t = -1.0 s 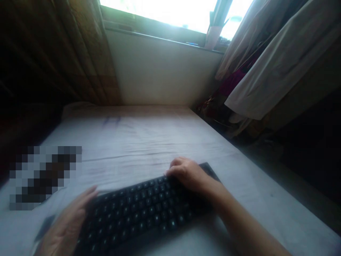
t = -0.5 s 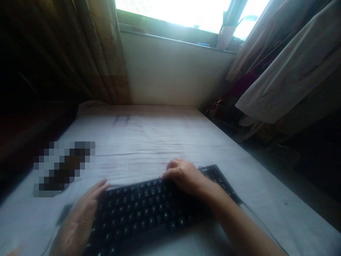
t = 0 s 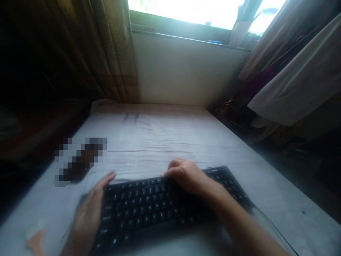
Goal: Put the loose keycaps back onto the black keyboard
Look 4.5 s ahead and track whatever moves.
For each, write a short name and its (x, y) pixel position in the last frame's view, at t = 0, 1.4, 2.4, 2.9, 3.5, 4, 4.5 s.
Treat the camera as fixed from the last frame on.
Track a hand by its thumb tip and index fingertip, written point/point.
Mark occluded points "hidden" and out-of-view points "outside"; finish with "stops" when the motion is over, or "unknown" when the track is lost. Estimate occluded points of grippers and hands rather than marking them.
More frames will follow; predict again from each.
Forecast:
left hand: (100, 188)/(111, 176) (102, 203)/(107, 201) (103, 204)/(108, 202) (101, 204)/(107, 201) (103, 204)/(109, 201) (103, 204)/(110, 200) (102, 201)/(107, 195)
right hand: (168, 174)/(164, 178) (163, 176)/(158, 180) (144, 179)/(138, 184) (137, 181)/(132, 185) (126, 182)/(120, 187) (119, 182)/(111, 188) (120, 175)/(114, 176)

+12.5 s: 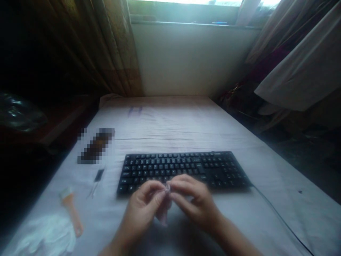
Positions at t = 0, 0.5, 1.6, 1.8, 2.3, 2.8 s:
small pale pink wipe: (165, 201) (187, 192) (179, 188) (180, 189) (195, 197) (206, 197)
left hand: (165, 190)/(164, 193) (130, 183)/(132, 171) (125, 184)/(126, 167) stops
right hand: (171, 193)/(166, 190) (191, 190)/(185, 183) (183, 190)/(181, 194) (184, 190)/(182, 196) (199, 190)/(198, 195) (212, 190)/(211, 193)

